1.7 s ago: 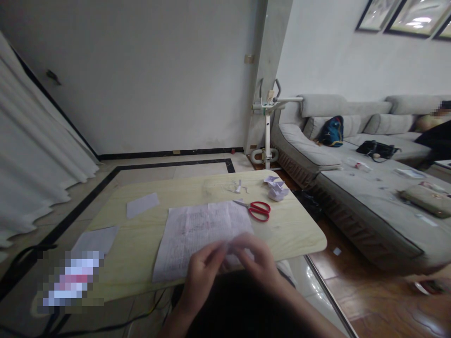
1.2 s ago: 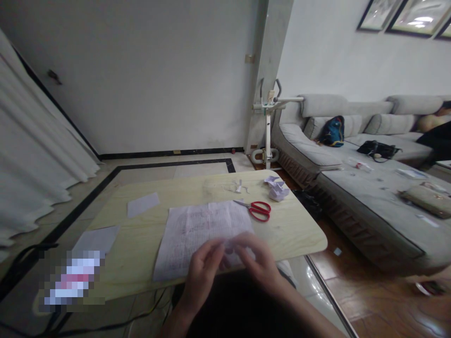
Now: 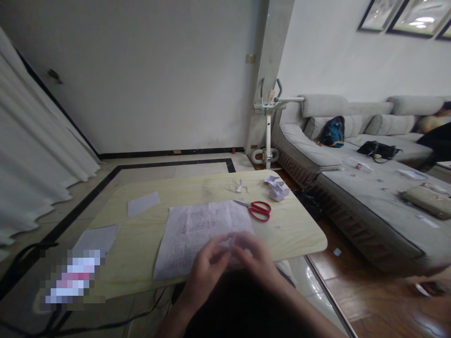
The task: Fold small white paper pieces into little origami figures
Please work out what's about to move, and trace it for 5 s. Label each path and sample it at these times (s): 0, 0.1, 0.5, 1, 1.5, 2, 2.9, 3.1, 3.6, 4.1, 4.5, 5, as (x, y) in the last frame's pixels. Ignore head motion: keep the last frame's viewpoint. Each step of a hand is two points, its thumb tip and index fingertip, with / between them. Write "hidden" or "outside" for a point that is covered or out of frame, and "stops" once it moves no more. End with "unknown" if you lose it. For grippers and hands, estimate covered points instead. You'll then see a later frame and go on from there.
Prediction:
left hand: (231, 251)/(231, 238) (231, 250)/(230, 236) (230, 251)/(232, 238) (227, 251)/(231, 235) (226, 250)/(232, 236) (226, 245)/(228, 241) (227, 246)/(228, 257) (225, 248)/(228, 256) (224, 247)/(226, 261) (226, 246)/(231, 250) stops
right hand: (233, 246)/(230, 240) (234, 245)/(229, 240) (233, 247)/(225, 235) (237, 250)/(228, 235) (234, 246)/(234, 245) (234, 246)/(236, 250) (235, 246)/(241, 257) (235, 248)/(240, 258) (234, 246)/(240, 259) (236, 246)/(236, 253) (239, 249)/(235, 249) (233, 242)/(237, 249)

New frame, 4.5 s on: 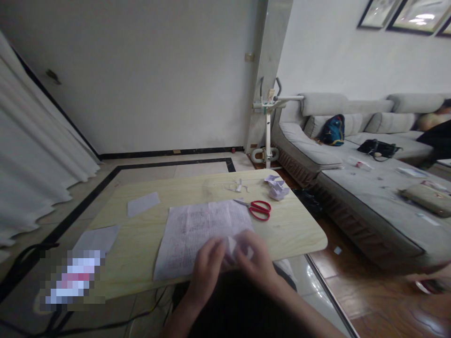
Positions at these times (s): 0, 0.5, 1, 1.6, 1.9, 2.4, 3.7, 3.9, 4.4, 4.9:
left hand: (226, 242)/(229, 248) (226, 243)/(230, 251) (228, 246)/(232, 246) (228, 244)/(230, 248) (225, 241)/(227, 242) (224, 243)/(226, 241) (224, 239)/(224, 234) (226, 238)/(226, 234) (228, 241)/(228, 235) (221, 238)/(221, 237)
right hand: (239, 249)/(235, 249) (233, 242)/(237, 248) (234, 243)/(235, 246) (234, 243)/(235, 249) (236, 242)/(238, 248) (235, 250)/(234, 244) (233, 250)/(229, 242) (234, 246)/(230, 242) (233, 246)/(232, 242) (230, 242)/(233, 248)

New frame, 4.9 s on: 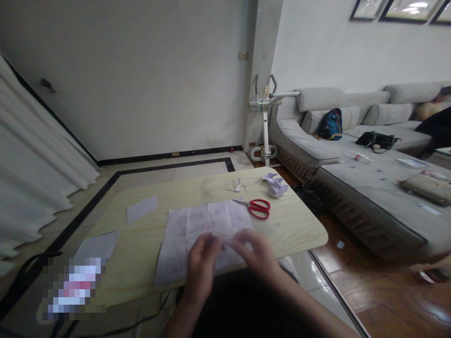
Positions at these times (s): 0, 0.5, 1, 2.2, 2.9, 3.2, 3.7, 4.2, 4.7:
small folded white paper piece: (224, 240) (231, 257) (229, 252) (233, 258) (235, 247) (234, 246) (230, 246) (233, 247) (232, 256)
left hand: (220, 239)/(221, 238) (220, 258)/(225, 258) (217, 257)/(221, 252) (229, 256)/(233, 254) (230, 255)/(240, 249) (230, 254)/(238, 248) (226, 246)/(231, 246) (225, 246)/(224, 248) (224, 256)/(226, 260)
right hand: (230, 243)/(233, 248) (242, 256)/(240, 263) (244, 257)/(242, 248) (239, 263)/(237, 265) (239, 252)/(237, 255) (237, 250)/(236, 253) (232, 249)/(234, 255) (233, 253)/(228, 245) (234, 259)/(232, 257)

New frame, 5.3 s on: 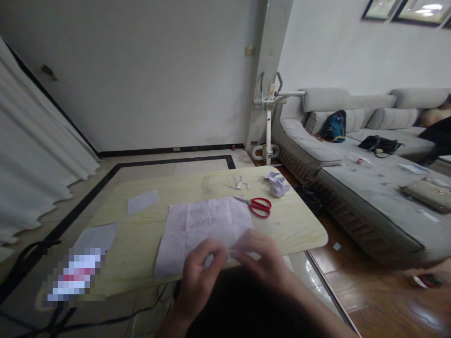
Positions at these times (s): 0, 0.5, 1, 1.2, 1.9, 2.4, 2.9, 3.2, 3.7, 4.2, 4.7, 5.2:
left hand: (226, 249)/(227, 259) (232, 251)/(232, 261) (229, 250)/(230, 261) (226, 251)/(228, 260) (227, 255)/(230, 257) (223, 257)/(228, 260) (221, 251)/(223, 255) (224, 248)/(225, 251) (225, 244)/(226, 240) stops
right hand: (234, 256)/(230, 254) (236, 248)/(238, 256) (237, 243)/(241, 254) (236, 245)/(236, 253) (236, 254)/(231, 255) (237, 254)/(234, 255) (238, 249)/(234, 240) (234, 254)/(227, 236) (232, 253)/(224, 240) (232, 248)/(221, 243) stops

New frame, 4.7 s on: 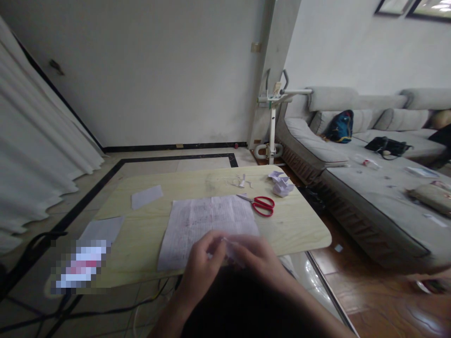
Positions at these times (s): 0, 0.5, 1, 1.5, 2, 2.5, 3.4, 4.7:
small folded white paper piece: (230, 248) (228, 244) (227, 242) (229, 242) (236, 240) (237, 240) (234, 248) (234, 240)
left hand: (223, 241)/(229, 239) (222, 242)/(228, 239) (217, 241)/(224, 239) (220, 243)/(226, 231) (231, 244)/(237, 245) (233, 244)/(235, 252) unknown
right hand: (234, 244)/(223, 239) (232, 247)/(223, 238) (240, 250)/(229, 236) (242, 245)/(233, 239) (243, 236)/(238, 227) (245, 238)/(238, 228) (244, 245)/(242, 251) (249, 238)/(245, 243)

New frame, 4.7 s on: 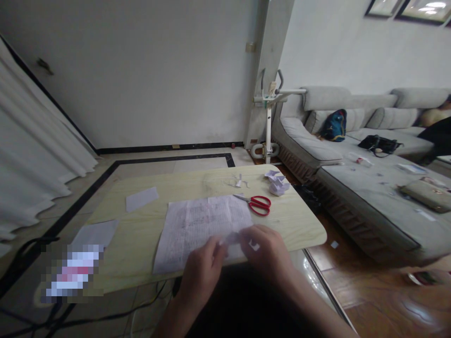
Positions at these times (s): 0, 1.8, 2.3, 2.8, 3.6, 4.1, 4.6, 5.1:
small folded white paper piece: (230, 240) (226, 250) (225, 250) (228, 245) (228, 244) stops
left hand: (225, 243)/(227, 246) (215, 249)/(214, 262) (215, 249)/(213, 261) (222, 246)/(222, 253) (224, 245)/(224, 255) (222, 245)/(223, 254) (228, 241)/(231, 244) (226, 241)/(228, 250)
right hand: (245, 238)/(242, 243) (242, 251)/(237, 254) (237, 249)/(234, 253) (237, 246)/(236, 250) (235, 245)/(237, 250) (235, 244)/(238, 250) (235, 242)/(241, 251) (236, 244)/(242, 253)

